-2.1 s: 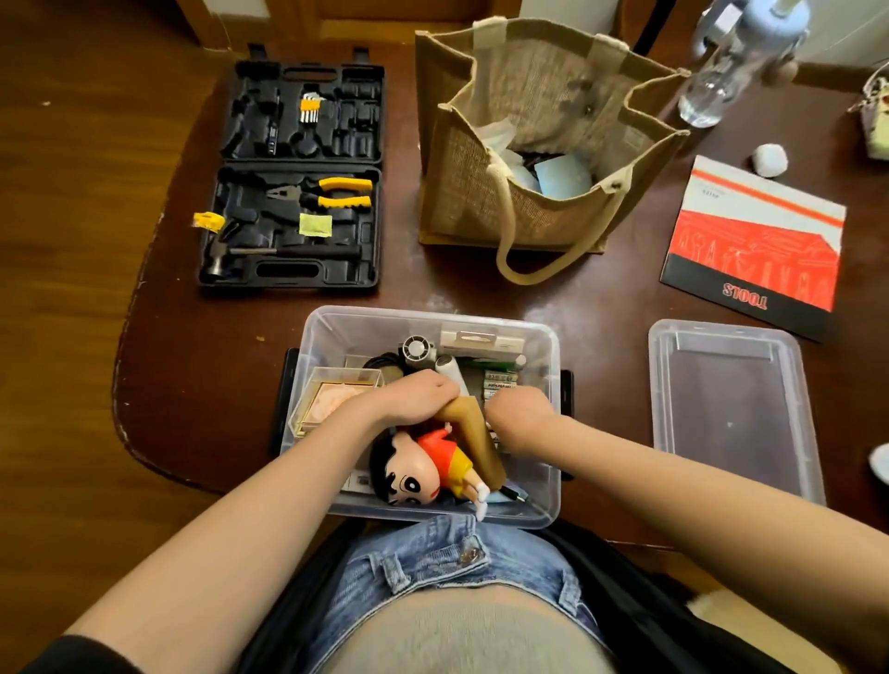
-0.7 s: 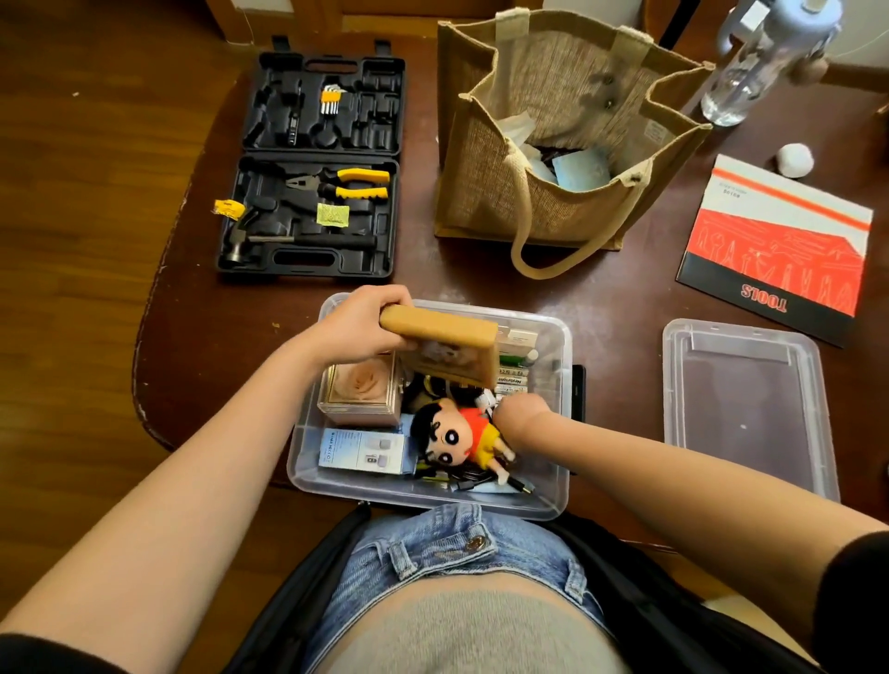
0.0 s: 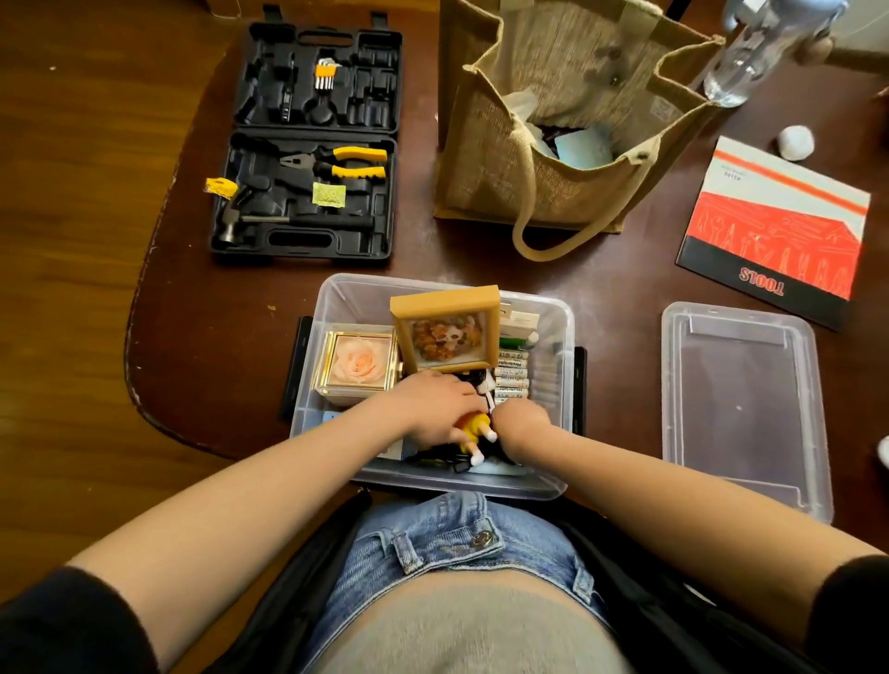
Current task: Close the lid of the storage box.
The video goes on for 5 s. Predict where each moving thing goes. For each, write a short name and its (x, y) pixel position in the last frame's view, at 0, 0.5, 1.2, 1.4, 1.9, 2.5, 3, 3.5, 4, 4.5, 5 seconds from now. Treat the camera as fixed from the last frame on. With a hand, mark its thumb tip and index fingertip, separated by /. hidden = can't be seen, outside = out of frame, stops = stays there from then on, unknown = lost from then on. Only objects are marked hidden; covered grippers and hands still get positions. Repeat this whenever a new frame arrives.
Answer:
cartoon boy doll in red shirt: (465, 428) (445, 429) (445, 431) (449, 429) (437, 351) (358, 307) (352, 300) (355, 313) stops
small blue product box with wipes packet: (389, 449) (389, 449) (389, 449) (389, 449) (389, 449) (389, 449) (346, 442) (343, 441) (351, 445) (364, 431) (350, 444)
left hand: (473, 435)/(489, 405) (451, 423)/(482, 397) (446, 427)/(482, 402) (441, 420)/(481, 396) (461, 379)/(466, 314) (373, 281)/(352, 291) (389, 322)/(350, 255) (355, 316)/(343, 276) (357, 396)/(352, 405) (393, 460)/(400, 371) (375, 463)/(393, 396)
right hand: (515, 431)/(508, 428) (514, 405)/(511, 409) (508, 415)/(505, 417) (509, 418)/(506, 420) (475, 448)/(480, 424) (457, 399)/(487, 402) (381, 438)/(428, 416) (374, 416)/(406, 422) (367, 410)/(390, 430) (402, 379)/(423, 418) (381, 410)/(385, 419)

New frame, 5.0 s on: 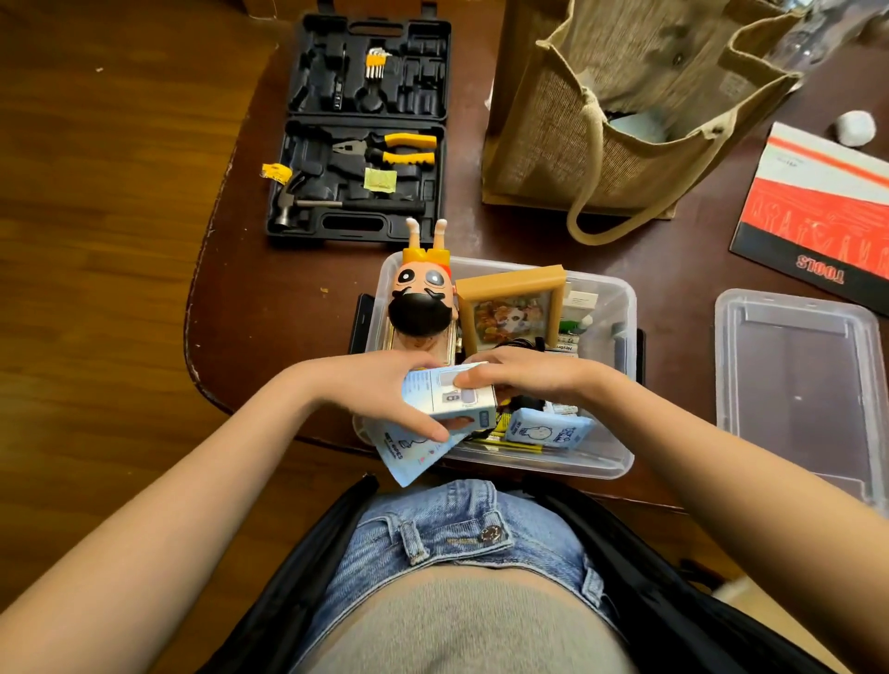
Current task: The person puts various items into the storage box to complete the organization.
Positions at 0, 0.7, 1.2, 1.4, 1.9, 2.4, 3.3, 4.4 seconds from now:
small blue product box with wipes packet: (449, 397) (408, 344) (417, 371) (418, 374) (435, 386) (451, 385) (457, 386) (428, 372)
light blue wet wipes packet: (549, 428) (549, 428) (549, 428) (549, 428) (549, 428) (531, 405) (517, 406) (517, 406)
white AA battery: hidden (419, 421) hidden hidden hidden hidden hidden (447, 431)
left hand: (446, 431)/(456, 370) (410, 398)/(412, 288) (415, 410)/(407, 332) (420, 409)/(413, 333) (439, 418)/(434, 344) (455, 418)/(448, 345) (466, 419)/(450, 347) (434, 404)/(421, 334)
right hand: (448, 382)/(447, 393) (457, 421)/(469, 423) (449, 426)/(436, 408) (439, 414)/(420, 389) (545, 359)/(556, 373) (513, 392)/(519, 382) (564, 417)/(560, 418) (463, 422)/(455, 430)

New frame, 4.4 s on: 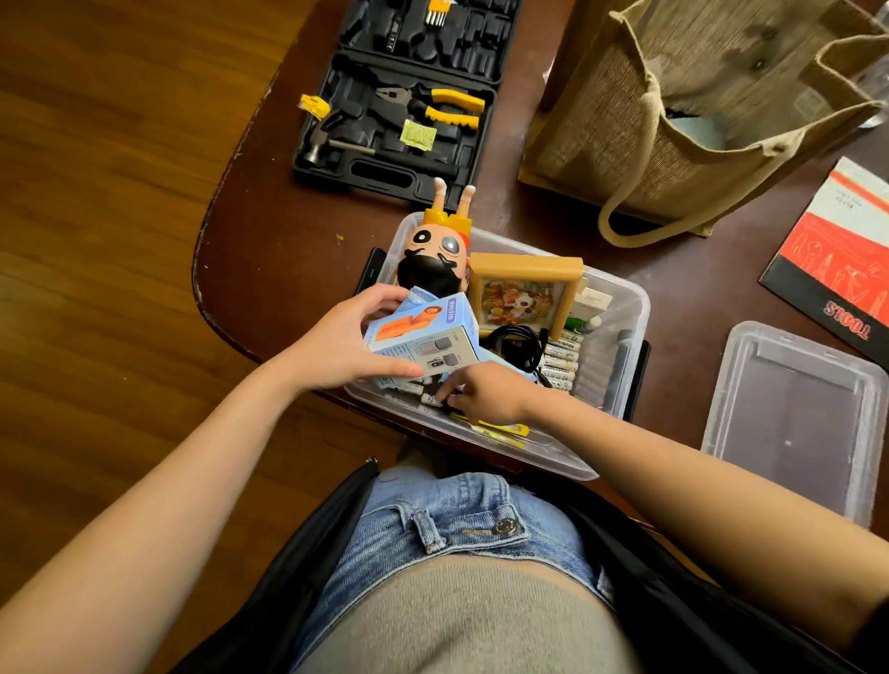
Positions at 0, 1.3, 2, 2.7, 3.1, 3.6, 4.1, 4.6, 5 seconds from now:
small blue product box with wipes packet: (424, 338) (432, 346) (433, 347) (431, 349) (430, 348) (417, 326) (410, 325) (421, 325) (439, 365)
white AA battery: (432, 400) (524, 416) (527, 419) (529, 421) (534, 426) (540, 431) hidden hidden hidden
white AA battery: hidden hidden hidden hidden hidden (405, 387) (444, 392) (485, 397) hidden
left hand: (423, 370)/(424, 299) (431, 378)/(433, 307) (431, 380)/(434, 309) (430, 381)/(432, 309) (430, 382)/(433, 309) (409, 363)/(404, 289) (400, 360)/(402, 290) (409, 361)/(423, 290) (430, 394)/(447, 327)
right hand: (449, 395)/(440, 401) (531, 419)/(549, 414) (546, 429)/(551, 436) (548, 416)/(546, 416) (554, 408)/(544, 411) (450, 384)/(454, 398) (406, 393)/(404, 385) (486, 406)/(494, 403) (545, 413)/(542, 414)

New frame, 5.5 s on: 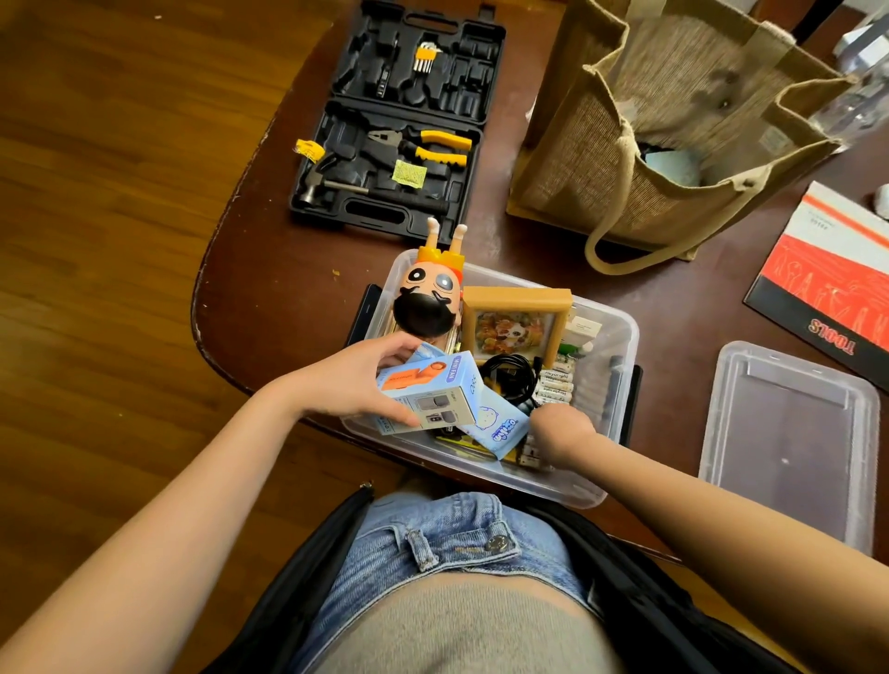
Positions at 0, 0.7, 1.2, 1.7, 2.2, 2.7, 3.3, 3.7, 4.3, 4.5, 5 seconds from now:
small blue product box with wipes packet: (431, 391) (424, 388) (425, 387) (424, 386) (408, 364) (385, 345) (388, 354) (394, 341) (432, 392) stops
left hand: (422, 421)/(435, 354) (415, 421)/(427, 353) (416, 421)/(428, 353) (415, 421)/(426, 350) (399, 405)/(403, 329) (376, 386)/(379, 316) (374, 389)/(382, 323) (372, 378)/(389, 310) (426, 417)/(442, 351) stops
right hand: (551, 435)/(549, 442) (551, 413)/(552, 363) (543, 395)/(536, 359) (551, 458)/(548, 443) (482, 432)/(491, 444) (417, 423)/(417, 430) (400, 396)/(401, 397) (452, 427)/(456, 423) (580, 375)/(567, 376) (576, 376)/(565, 372) (550, 397)/(549, 370)

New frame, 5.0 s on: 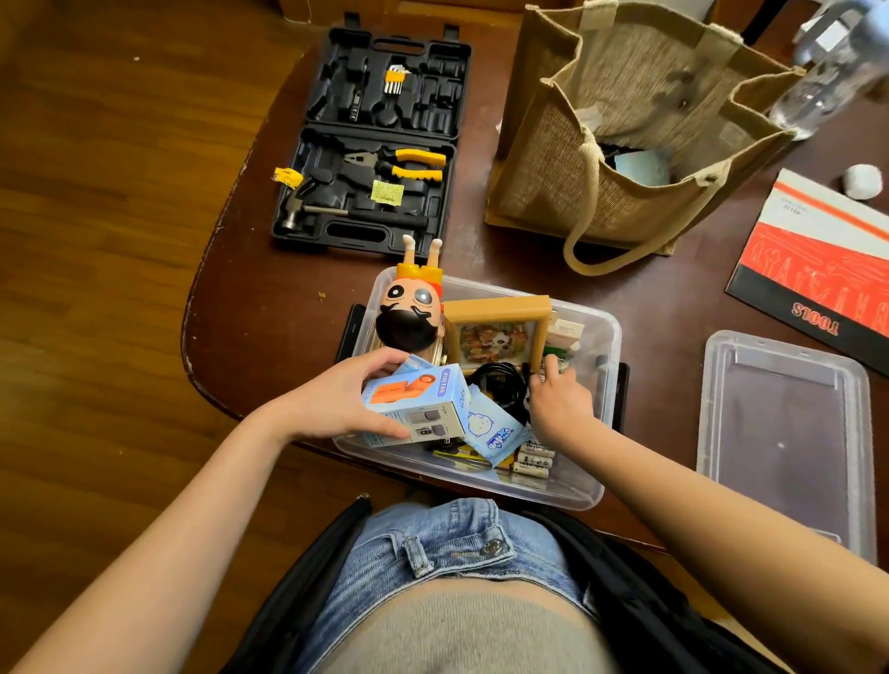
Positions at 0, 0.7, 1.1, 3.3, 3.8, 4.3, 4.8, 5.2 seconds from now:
small blue product box with wipes packet: (417, 403) (412, 403) (404, 396) (314, 361) (384, 379) (415, 420) (413, 413) (408, 406)
left hand: (412, 433)/(421, 363) (405, 434)/(416, 363) (398, 431)/(408, 359) (299, 383)/(317, 334) (375, 414)/(390, 342) (407, 442)/(431, 374) (405, 436)/(425, 369) (399, 432)/(420, 365)
right hand: (541, 401)/(539, 374) (536, 400)/(540, 359) (535, 409)/(539, 359) (395, 418)/(395, 418) (482, 436)/(492, 434) (560, 380)/(550, 382) (564, 382)/(552, 384) (563, 389)/(552, 392)

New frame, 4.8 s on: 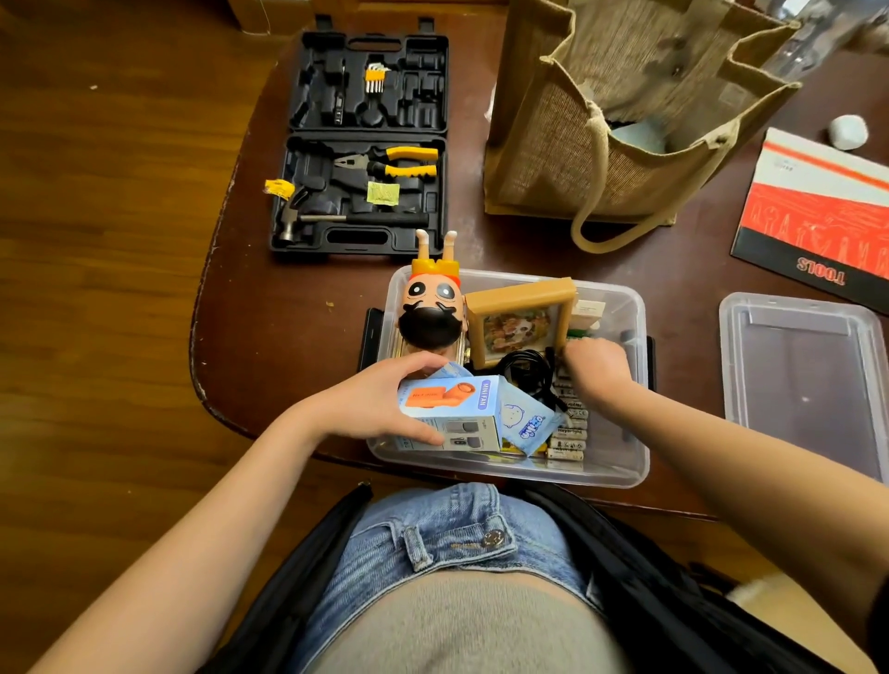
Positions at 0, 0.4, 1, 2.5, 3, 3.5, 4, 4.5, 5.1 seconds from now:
small blue product box with wipes packet: (451, 411) (446, 405) (408, 369) (398, 364) (378, 367) (385, 370) (409, 374) (431, 382) (430, 379)
left hand: (447, 436)/(457, 365) (441, 432)/(451, 362) (399, 407)/(402, 344) (389, 397)/(389, 334) (371, 402)/(370, 335) (377, 406)/(376, 340) (394, 408)/(398, 341) (421, 418)/(425, 349) (424, 418)/(422, 344)
right hand: (589, 362)/(576, 366) (589, 370)/(578, 374) (601, 381)/(591, 390) (474, 424)/(477, 430) (468, 408)/(454, 410) (437, 419)/(425, 411) (496, 412)/(493, 398) (588, 365)/(577, 369) (532, 414)/(529, 402)

